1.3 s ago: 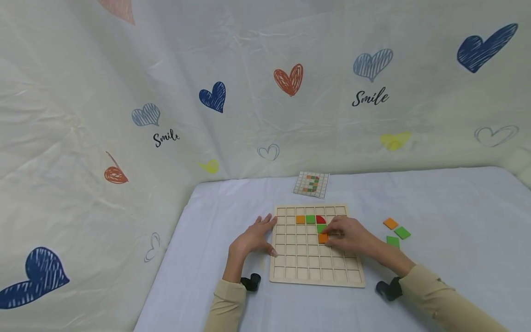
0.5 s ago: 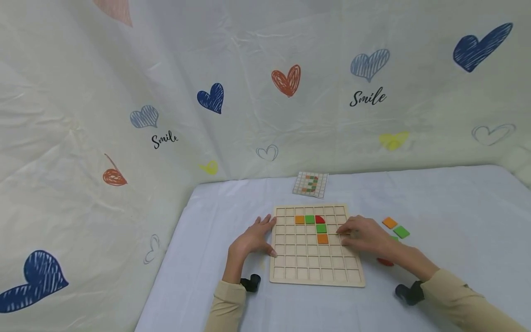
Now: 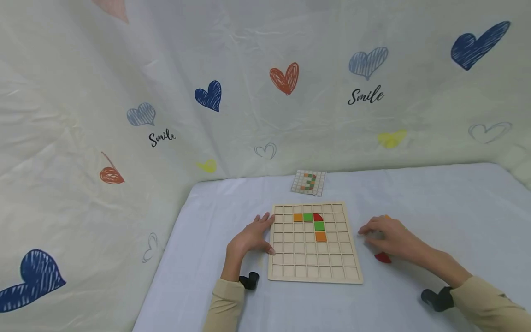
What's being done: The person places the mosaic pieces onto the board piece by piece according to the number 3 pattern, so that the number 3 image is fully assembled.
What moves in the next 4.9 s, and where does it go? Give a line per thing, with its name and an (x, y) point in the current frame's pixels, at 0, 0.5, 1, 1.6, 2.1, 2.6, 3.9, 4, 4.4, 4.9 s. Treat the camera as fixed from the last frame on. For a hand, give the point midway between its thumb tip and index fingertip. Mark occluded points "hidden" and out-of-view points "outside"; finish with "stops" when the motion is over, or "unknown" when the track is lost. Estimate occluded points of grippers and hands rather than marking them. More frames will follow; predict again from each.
green square tile: (389, 238) (389, 238) (389, 239) (386, 237) (381, 236) (377, 235) (350, 230) (347, 230) (335, 231) (322, 233)
right hand: (370, 239) (385, 239) (394, 242) (388, 242) (388, 237) (388, 236) (360, 234) (357, 234) (344, 234) (330, 235)

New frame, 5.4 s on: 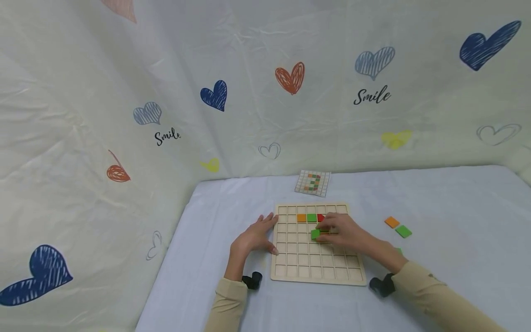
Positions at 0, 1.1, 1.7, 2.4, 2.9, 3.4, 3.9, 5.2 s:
green square tile: (398, 251) (398, 251) (398, 251) (398, 251) (398, 251) (397, 252) (393, 248) (367, 240)
right hand: (324, 236) (326, 239) (344, 237) (379, 241) (397, 252) (401, 257) (397, 249) (379, 243)

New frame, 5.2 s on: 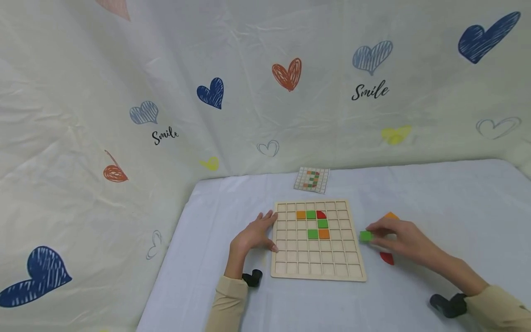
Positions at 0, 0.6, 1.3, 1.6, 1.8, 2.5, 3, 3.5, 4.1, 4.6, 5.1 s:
green square tile: (366, 236) (348, 238) (332, 240) (327, 243) stops
right hand: (378, 239) (358, 241) (341, 243) (336, 244) (335, 246) (336, 246) (353, 243) (372, 247) (386, 256) (391, 260) (389, 261)

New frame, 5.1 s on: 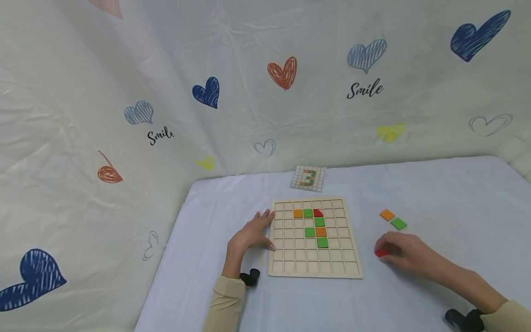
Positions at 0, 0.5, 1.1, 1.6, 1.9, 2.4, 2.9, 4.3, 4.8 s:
red quarter-circle tile: (381, 252) (378, 251) (373, 249) (363, 249) (355, 247) (344, 248) (334, 251) (323, 253) (322, 252)
right hand: (386, 258) (384, 256) (379, 254) (368, 251) (361, 249) (351, 248) (340, 250) (328, 255) (330, 255)

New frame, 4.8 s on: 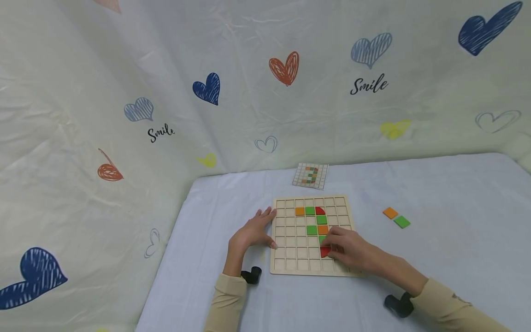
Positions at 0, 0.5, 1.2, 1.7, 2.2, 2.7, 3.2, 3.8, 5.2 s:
green square tile: (402, 221) (402, 221) (402, 221) (402, 221) (402, 221) (402, 220) (402, 220) (398, 222) (370, 228)
right hand: (332, 254) (335, 250) (356, 244) (374, 239) (395, 230) (407, 224) (408, 224) (405, 225) (381, 231)

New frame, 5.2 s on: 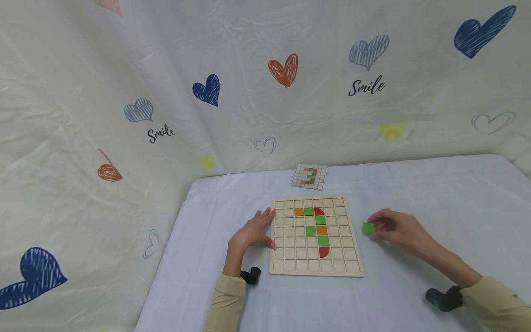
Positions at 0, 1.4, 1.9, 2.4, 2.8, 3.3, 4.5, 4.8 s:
green square tile: (368, 228) (322, 245) (313, 250) stops
right hand: (379, 231) (330, 248) (321, 253) (320, 254) (321, 252) (323, 249) (371, 222) (385, 218)

